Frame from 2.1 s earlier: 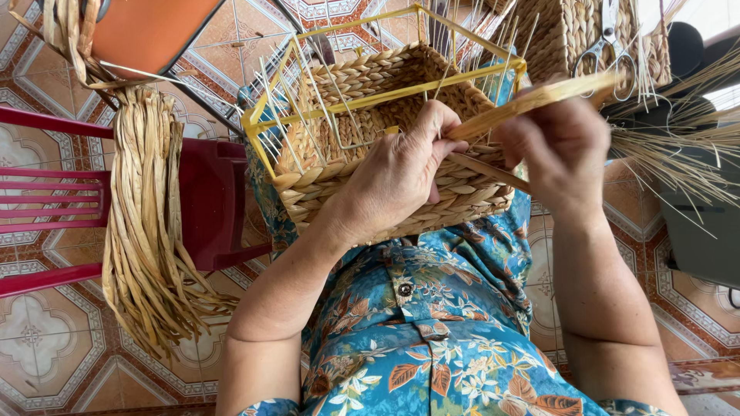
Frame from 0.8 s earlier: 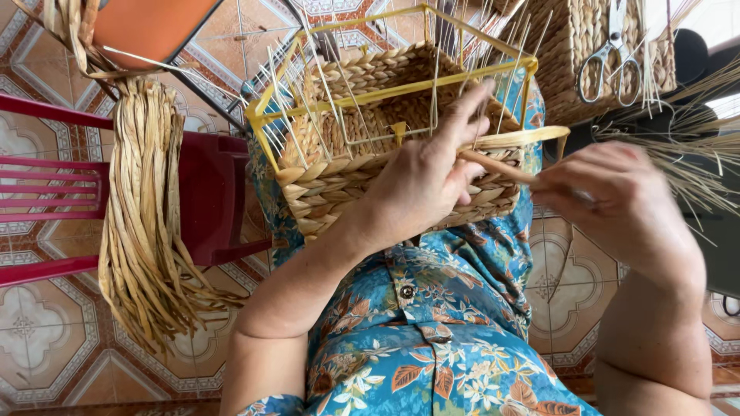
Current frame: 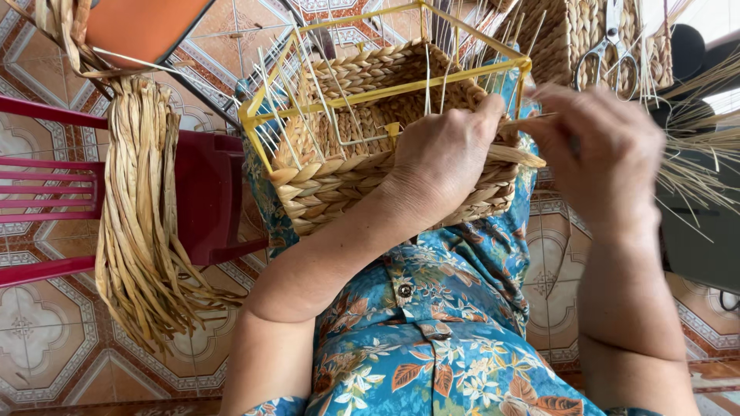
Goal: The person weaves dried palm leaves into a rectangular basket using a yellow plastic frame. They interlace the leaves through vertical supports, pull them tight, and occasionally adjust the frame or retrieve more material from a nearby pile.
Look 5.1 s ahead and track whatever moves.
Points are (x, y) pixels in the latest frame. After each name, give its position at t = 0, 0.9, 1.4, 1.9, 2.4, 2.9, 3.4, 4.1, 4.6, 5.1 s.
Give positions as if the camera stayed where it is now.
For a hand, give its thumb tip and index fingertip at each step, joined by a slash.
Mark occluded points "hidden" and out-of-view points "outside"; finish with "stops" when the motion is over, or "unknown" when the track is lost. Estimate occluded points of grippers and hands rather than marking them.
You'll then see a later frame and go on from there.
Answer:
golden dried leaf strand: (515, 156) (508, 146) (508, 146) (508, 146) (508, 146) (508, 146) (508, 146) (496, 163) (516, 166) (527, 146)
short tan dried leaf strand: (520, 122) (544, 109) (544, 109) (544, 109) (544, 109) (544, 109) (549, 127) (489, 138) (544, 131) (555, 121)
long dried leaf strand: hidden hidden hidden (149, 193) (278, 187) (567, 194) (617, 178) (692, 154) (686, 133) (717, 125)
left hand: (476, 119)/(478, 117) (142, 179)/(142, 162) (168, 193)/(149, 198) (139, 199)/(134, 190) (220, 255)/(230, 240) (401, 261)/(405, 237) (487, 154)/(489, 132) (478, 162)/(479, 157) (492, 137)/(484, 129) (497, 135)/(496, 117)
right hand: (523, 127)/(525, 115) (580, 132)/(588, 120) unknown

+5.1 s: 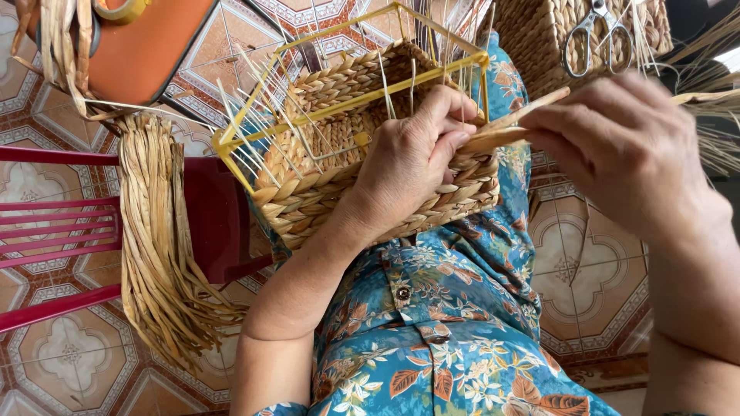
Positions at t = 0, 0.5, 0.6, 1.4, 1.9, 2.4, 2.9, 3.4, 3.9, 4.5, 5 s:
golden dried leaf strand: (499, 139) (497, 51) (498, 47) (531, 164) (531, 164) (531, 164) (346, 187) (490, 272) (427, 268) (472, 274) (482, 276)
short tan dried leaf strand: (526, 110) (523, 116) (522, 118) (517, 128) (534, 122) (534, 122) hidden hidden hidden hidden hidden
long dried leaf strand: (688, 98) (654, 106) (655, 120) (511, 69) (580, 91) (606, 73) (692, 99) (636, 43) (516, 21) (488, 30) (491, 34)
left hand: (469, 130)/(465, 113) (480, 154)/(468, 148) (479, 148)/(466, 144) (480, 115)/(477, 113) (465, 131)/(469, 117) (492, 113)/(483, 110) (480, 115)/(480, 117) (472, 131)/(479, 115) (474, 110)/(470, 105) (485, 115)/(464, 110) (485, 137)/(475, 115)
right hand: (532, 144)/(540, 126) (483, 121)/(483, 107) (489, 114)/(484, 106) (549, 101)/(536, 90) (658, 47)/(643, 59) (557, 163)/(585, 108) (504, 118)/(500, 103) (491, 107)/(525, 86) (500, 124)/(511, 95) (495, 135)/(510, 102) (491, 136)/(506, 114)

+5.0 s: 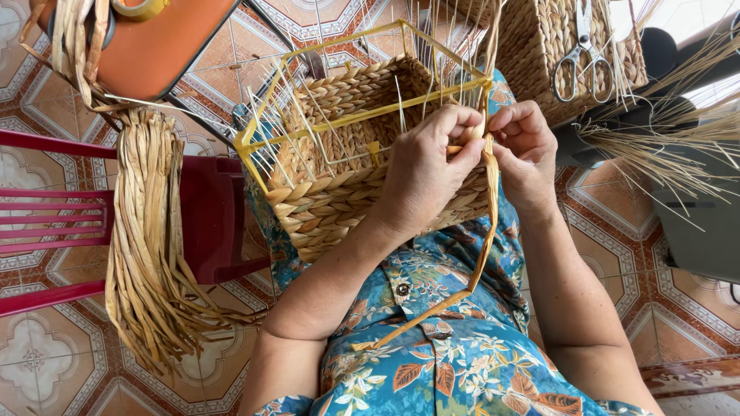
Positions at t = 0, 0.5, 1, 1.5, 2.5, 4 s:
golden dried leaf strand: (476, 272) (472, 272) (469, 254) (483, 245) (478, 129) (353, 102)
long dried leaf strand: (491, 46) (490, 46) (443, 130) (330, 204) (301, 312) (345, 299)
left hand: (484, 137)/(475, 116) (486, 134)/(470, 123) (448, 182)/(457, 158) (255, 254)/(274, 269) (455, 164)/(465, 155) (421, 149)/(413, 104)
right hand: (488, 140)/(502, 121) (487, 143)/(501, 124) (492, 137)/(505, 120) (497, 139)/(485, 132) (496, 137)/(482, 108) (479, 123)/(469, 115)

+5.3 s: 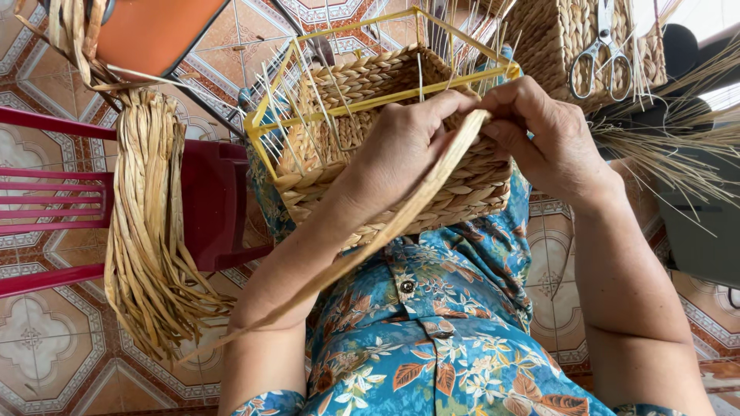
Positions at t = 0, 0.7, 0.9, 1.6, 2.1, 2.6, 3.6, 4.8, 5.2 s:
golden dried leaf strand: (301, 176) (423, 174) (423, 174) (408, 168) (350, 106) (302, 124) (252, 208) (406, 181) (379, 199)
long dried leaf strand: (387, 231) (307, 169) (405, 151) (266, 207) (278, 191) (290, 248) hidden (308, 166) (369, 163)
left hand: (469, 126)/(472, 110) (407, 157)/(396, 117) (406, 166)/(390, 159) (401, 177)/(401, 160) (442, 136)/(445, 118) (419, 173)/(414, 148) (393, 159)/(385, 142) (392, 167)/(376, 141) (357, 182)/(338, 174)
right hand: (487, 121)/(491, 107) (463, 129)/(468, 120) (470, 116)/(481, 113) (458, 152)/(454, 126) (457, 133)/(458, 122) (450, 133)/(441, 130) (427, 155)/(427, 136) (433, 152)/(432, 139) (434, 133)/(446, 131)

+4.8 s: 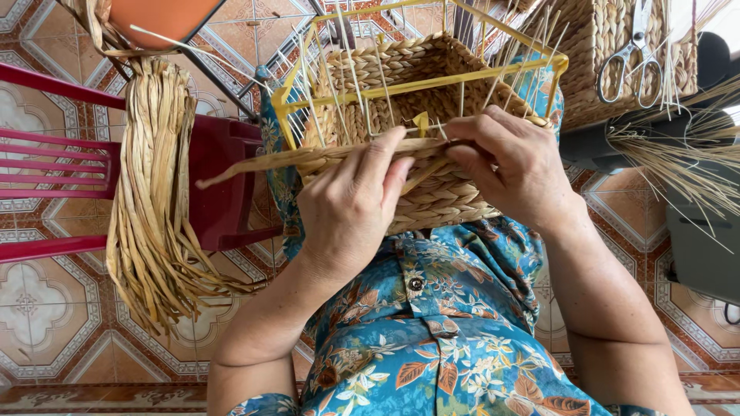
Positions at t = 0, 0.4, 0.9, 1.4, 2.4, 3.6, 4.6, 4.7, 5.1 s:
golden dried leaf strand: (422, 176) (393, 192) (391, 154) (352, 74) (427, 194) (431, 185) (391, 219) (397, 216) (365, 207)
long dried leaf strand: (324, 154) (387, 155) hidden hidden (437, 179) (431, 215) (402, 213) (402, 213) (380, 276)
left hand: (410, 160)/(398, 132) (373, 173)/(355, 163) (378, 165)/(377, 143) (416, 181)/(412, 171) (435, 165)/(437, 149) (438, 191)/(425, 173) (364, 263)/(358, 253) (368, 275)/(358, 261) (294, 234)/(293, 231)
right hand: (453, 147)/(454, 135) (455, 129)/(469, 127) (436, 155)/(438, 135) (440, 135)/(448, 123) (473, 11)/(456, 11) (448, 138)/(436, 138) unknown

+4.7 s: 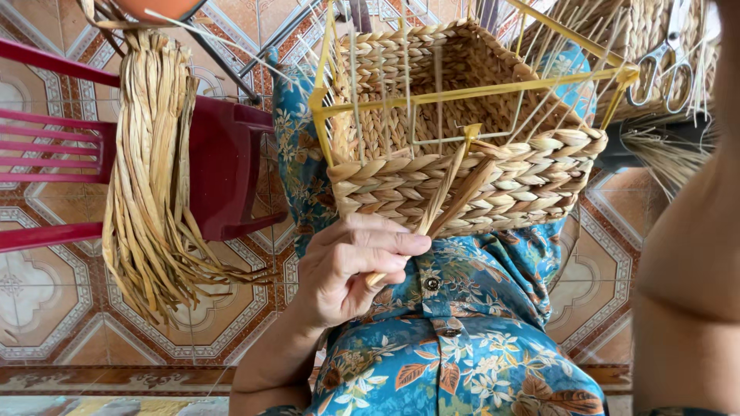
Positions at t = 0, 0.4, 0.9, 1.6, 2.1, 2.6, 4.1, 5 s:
woven basket on yellow frame: (460, 127) (453, 134) (459, 127) (465, 128) (462, 129) (458, 125) (451, 119) (424, 111)
golden dried leaf strand: (430, 210) (389, 200) (380, 175) (344, 142) (321, 150) (428, 157) (456, 114) (349, 154)
long dried leaf strand: (457, 202) (412, 272) (475, 178) (344, 179) (382, 185) (205, 253) (228, 175) (303, 199)
left hand: (396, 271)/(385, 256) (314, 225)/(312, 222) (465, 274)/(442, 185) (463, 367)/(461, 321) (447, 132)/(454, 112) (407, 170)/(410, 138) (415, 141)/(401, 153) (311, 169)/(311, 154)

